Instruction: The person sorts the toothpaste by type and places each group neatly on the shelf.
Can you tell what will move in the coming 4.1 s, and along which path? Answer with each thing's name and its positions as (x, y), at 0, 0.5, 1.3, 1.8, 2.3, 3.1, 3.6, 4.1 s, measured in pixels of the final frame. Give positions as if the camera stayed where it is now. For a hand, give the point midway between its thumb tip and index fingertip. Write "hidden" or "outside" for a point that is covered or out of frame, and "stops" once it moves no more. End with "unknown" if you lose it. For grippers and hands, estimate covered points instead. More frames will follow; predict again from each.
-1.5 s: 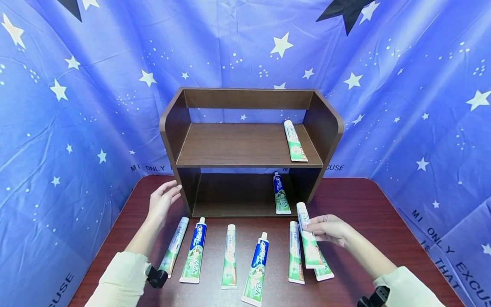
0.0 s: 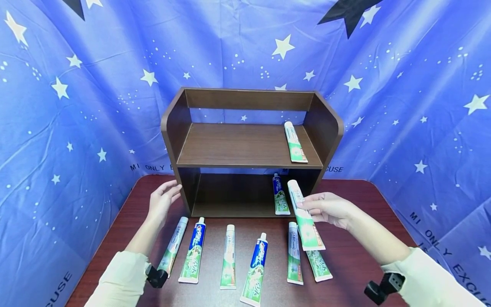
white and green toothpaste tube: (305, 216) (301, 205) (288, 170) (279, 147) (273, 141) stops
right hand: (304, 208) (300, 197) (288, 160) (279, 139) (279, 134) stops

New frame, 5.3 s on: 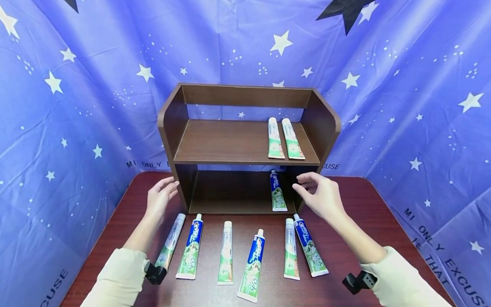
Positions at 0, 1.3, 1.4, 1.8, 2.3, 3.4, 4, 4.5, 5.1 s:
blue and green toothpaste tube: (309, 246) (309, 246) (309, 246) (309, 246) (309, 246) (308, 242) (296, 234) (290, 226) (282, 217)
right hand: (300, 184) (310, 229) (310, 231) (312, 237) (312, 240) (307, 238) (297, 229) (290, 222) (283, 213)

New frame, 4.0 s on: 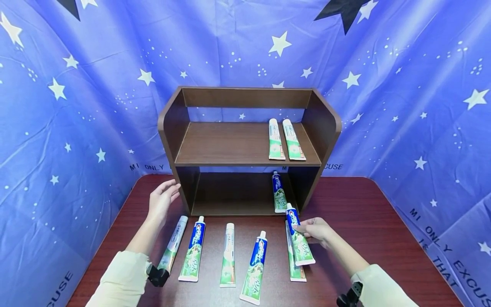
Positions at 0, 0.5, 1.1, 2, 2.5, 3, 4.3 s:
blue and green toothpaste tube: (298, 235) (292, 228) (283, 219) (277, 201) (276, 195) (268, 191) (262, 193)
right hand: (299, 231) (293, 223) (285, 214) (279, 199) (279, 192) (273, 184) (265, 191)

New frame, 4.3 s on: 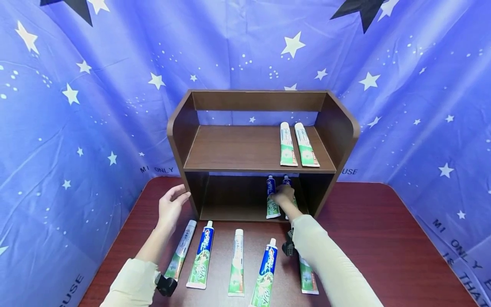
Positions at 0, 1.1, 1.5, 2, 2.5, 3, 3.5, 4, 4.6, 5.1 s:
right hand: (275, 195) (289, 205) (300, 223) (305, 238) (306, 243) (307, 247) (308, 250) (307, 251) (306, 253) (302, 257)

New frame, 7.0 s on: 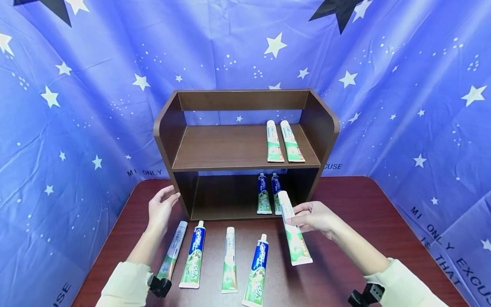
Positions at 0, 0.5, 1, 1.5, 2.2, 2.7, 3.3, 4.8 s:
white and green toothpaste tube: (293, 228) (294, 220) (295, 207) (283, 181) (263, 151) (256, 143) stops
right hand: (292, 220) (294, 209) (292, 197) (282, 170) (265, 142) (259, 136) stops

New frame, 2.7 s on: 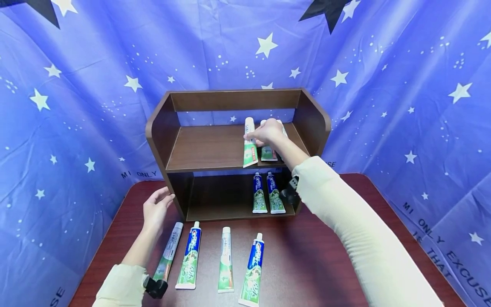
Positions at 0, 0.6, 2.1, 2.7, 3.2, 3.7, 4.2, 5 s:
right hand: (252, 136) (253, 134) (252, 135) (265, 176) (269, 215) (266, 246) (260, 250) (259, 243)

